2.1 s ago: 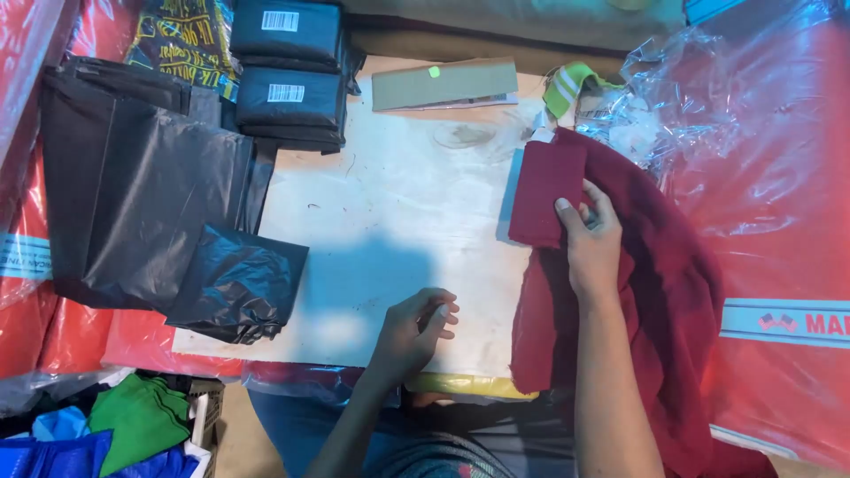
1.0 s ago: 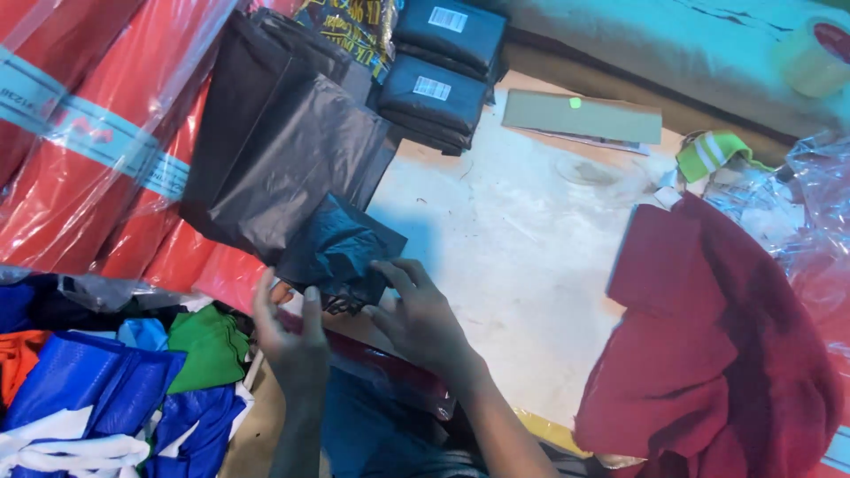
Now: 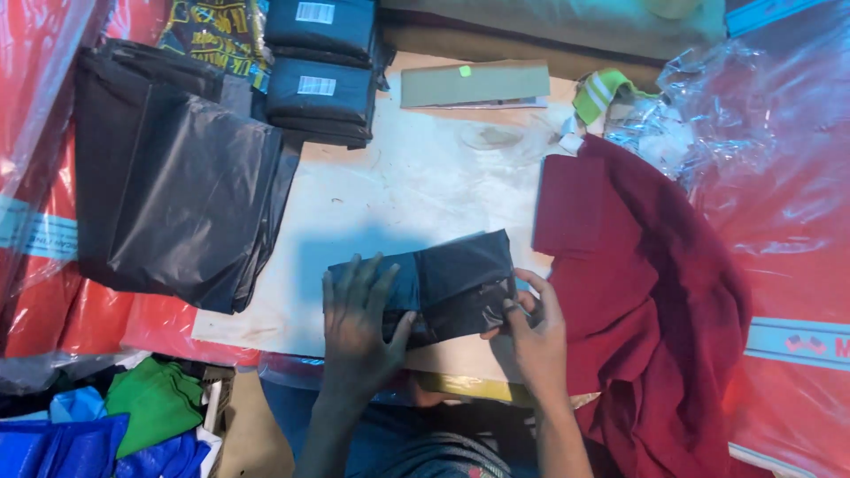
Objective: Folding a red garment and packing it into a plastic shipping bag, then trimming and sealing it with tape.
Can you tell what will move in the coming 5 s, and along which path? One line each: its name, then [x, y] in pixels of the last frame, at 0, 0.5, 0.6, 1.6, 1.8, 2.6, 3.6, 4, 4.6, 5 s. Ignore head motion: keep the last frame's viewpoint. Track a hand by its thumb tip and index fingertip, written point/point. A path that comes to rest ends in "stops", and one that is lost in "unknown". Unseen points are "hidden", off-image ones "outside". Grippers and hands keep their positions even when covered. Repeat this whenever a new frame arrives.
black plastic bag: [422, 288] [491, 298] [501, 295] [468, 275] [441, 263] [431, 260] [474, 235] [475, 220] [469, 225] [462, 216]
left hand: [410, 318]/[394, 267] [428, 271]/[428, 263] [424, 262]/[422, 251] [325, 268]/[325, 272] [291, 265]/[269, 244] [457, 368]/[476, 322] [527, 94]/[543, 78] [607, 90]/[632, 77] [528, 178]/[541, 123] [492, 201]/[498, 163]
right hand: [509, 310]/[513, 271] [584, 326]/[567, 313] [611, 321]/[599, 307] [570, 292]/[588, 277] [572, 304]/[590, 283] [578, 300]/[592, 269] [576, 325]/[576, 282] [576, 327]/[570, 292] [579, 343]/[575, 307] [571, 324]/[623, 286]

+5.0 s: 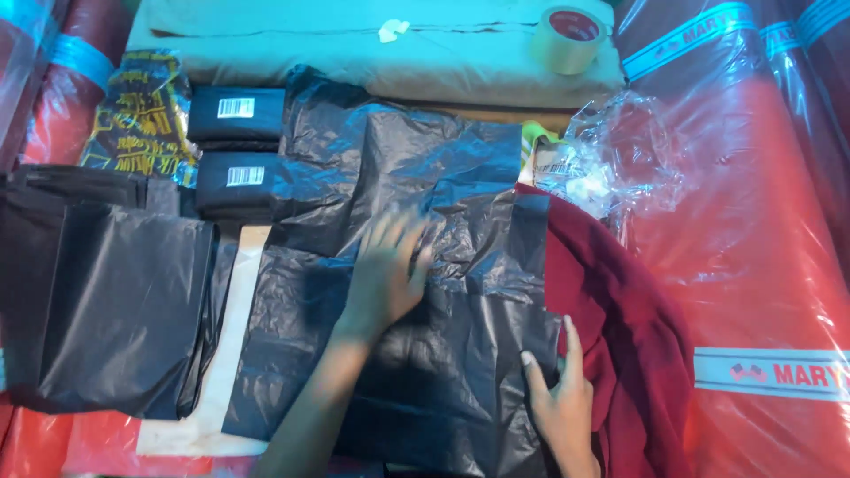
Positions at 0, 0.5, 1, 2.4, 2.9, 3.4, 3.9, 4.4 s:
black plastic bag: [405, 272] [381, 253] [392, 272] [394, 208] [396, 197] [405, 283] [402, 297] [396, 294]
left hand: [427, 256]/[427, 220] [388, 282]/[384, 248] [342, 339]/[358, 316] [245, 168]/[236, 141] [386, 278]/[384, 250] outside/[396, 409] [415, 400]/[425, 389] [408, 292]/[404, 285]
right hand: [527, 365]/[569, 319] [527, 299]/[521, 285] [548, 417]/[536, 365] [546, 334]/[553, 305] [507, 336]/[512, 309] [554, 417]/[529, 386] [548, 425]/[540, 398] [569, 412]/[536, 414]

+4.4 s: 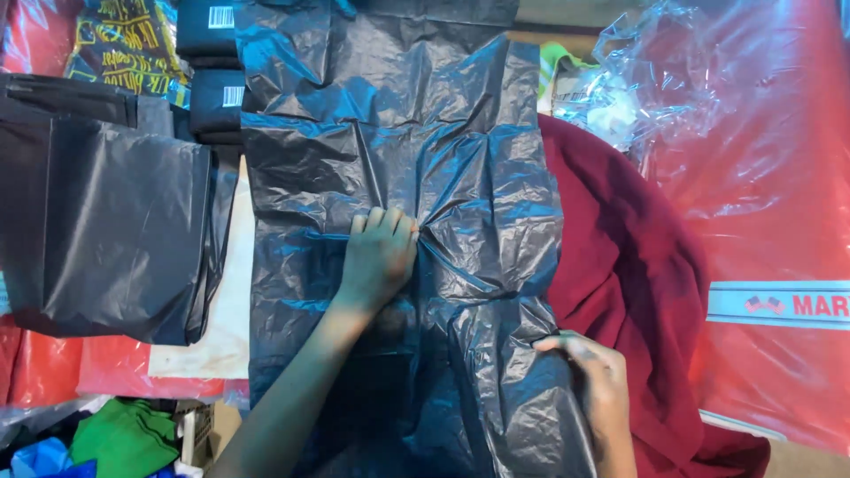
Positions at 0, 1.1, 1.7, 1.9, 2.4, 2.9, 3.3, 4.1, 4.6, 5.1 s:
black plastic bag: [402, 232] [365, 213] [368, 224] [375, 220] [373, 235] [401, 232] [407, 224] [178, 236] [207, 232] [191, 226]
left hand: [415, 230]/[410, 224] [389, 251]/[384, 228] [374, 307]/[373, 272] [285, 278]/[275, 252] [229, 250]/[204, 238] [288, 237]/[269, 215] [296, 244]/[266, 194] [15, 241]/outside [367, 279]/[348, 233] [388, 281]/[362, 243]
right hand: [577, 349]/[542, 351] [439, 346]/[452, 306] [596, 328]/[612, 295] [602, 336]/[637, 272] [595, 325]/[607, 282] [578, 329]/[581, 286] [562, 322]/[559, 281] [437, 272]/[443, 229] [455, 270]/[460, 230] [449, 288]/[457, 252]

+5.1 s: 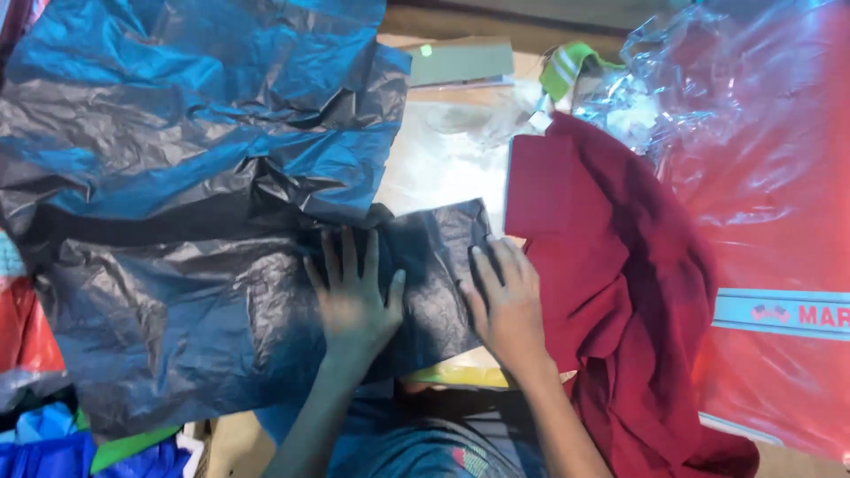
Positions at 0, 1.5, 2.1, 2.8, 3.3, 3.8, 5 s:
small folded red garment: [537, 186] [453, 263] [451, 271] [464, 274] stops
red-handled scissors: hidden hidden hidden hidden hidden [619, 233] [523, 410]
large loose maroon cloth: [624, 281] [624, 281] [624, 281] [624, 281] [601, 297] [588, 307] [616, 279]
left hand: [401, 276]/[376, 236] [394, 228]/[381, 194] [394, 234]/[378, 195] [450, 304]/[444, 259] [570, 338]/[562, 283] [554, 303]/[546, 269] [459, 410]/[475, 408]
right hand: [463, 286]/[472, 249] [460, 279]/[477, 240] [468, 286]/[467, 253] [504, 305]/[522, 262] [630, 343]/[635, 301] [639, 261]/[635, 248] [517, 435]/[503, 381]

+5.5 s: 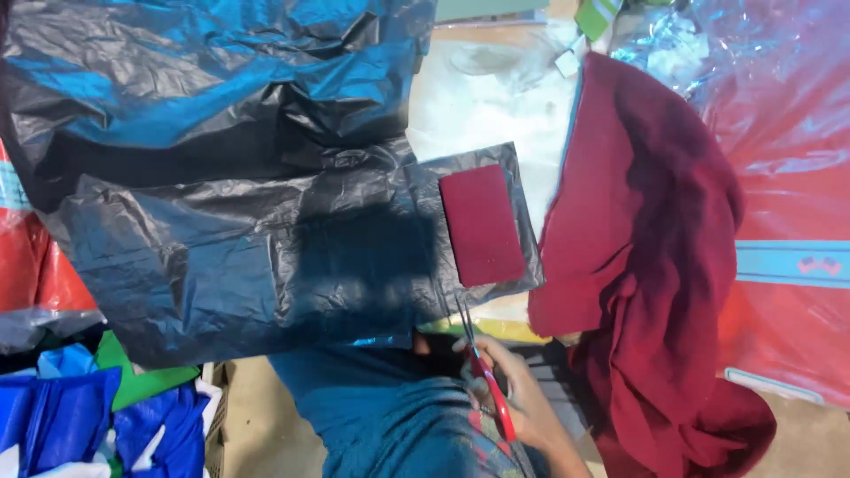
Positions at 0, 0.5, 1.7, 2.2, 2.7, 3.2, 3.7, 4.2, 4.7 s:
red-handled scissors: [483, 369] [482, 380] [470, 367] [470, 365] [465, 359] [459, 352] [459, 351] [458, 347] [455, 338]
right hand: [474, 388]/[459, 355] [476, 387]/[462, 385] [465, 381]/[450, 368] [468, 380]/[447, 367] [456, 374]/[447, 364] [449, 364]/[443, 353] [451, 370]/[447, 347] [445, 355]/[434, 352] [443, 350]/[448, 363]

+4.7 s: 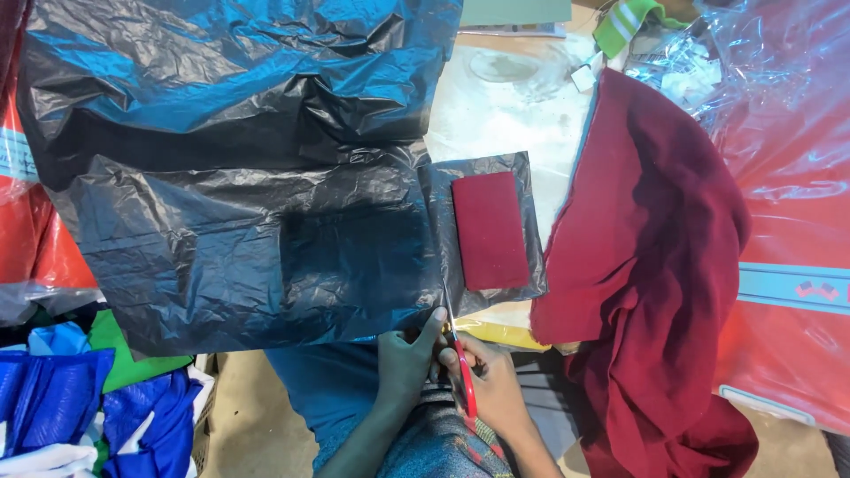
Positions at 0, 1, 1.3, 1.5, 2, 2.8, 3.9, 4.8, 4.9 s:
red-handled scissors: [458, 347] [458, 337] [454, 324] [453, 320] [451, 304] [443, 288] [437, 248] [437, 236] [439, 240]
left hand: [439, 314]/[440, 348] [437, 315]/[440, 351] [438, 315]/[437, 355] [438, 317]/[440, 354] [440, 327]/[439, 366] [437, 325]/[437, 363] [435, 328]/[434, 366] stops
right hand: [445, 357]/[450, 371] [446, 344]/[445, 362] [441, 331]/[434, 347] [442, 330]/[433, 333] [438, 310]/[435, 339] [426, 293]/[448, 285] [422, 245]/[442, 246] [421, 236]/[440, 244] [424, 244]/[443, 263]

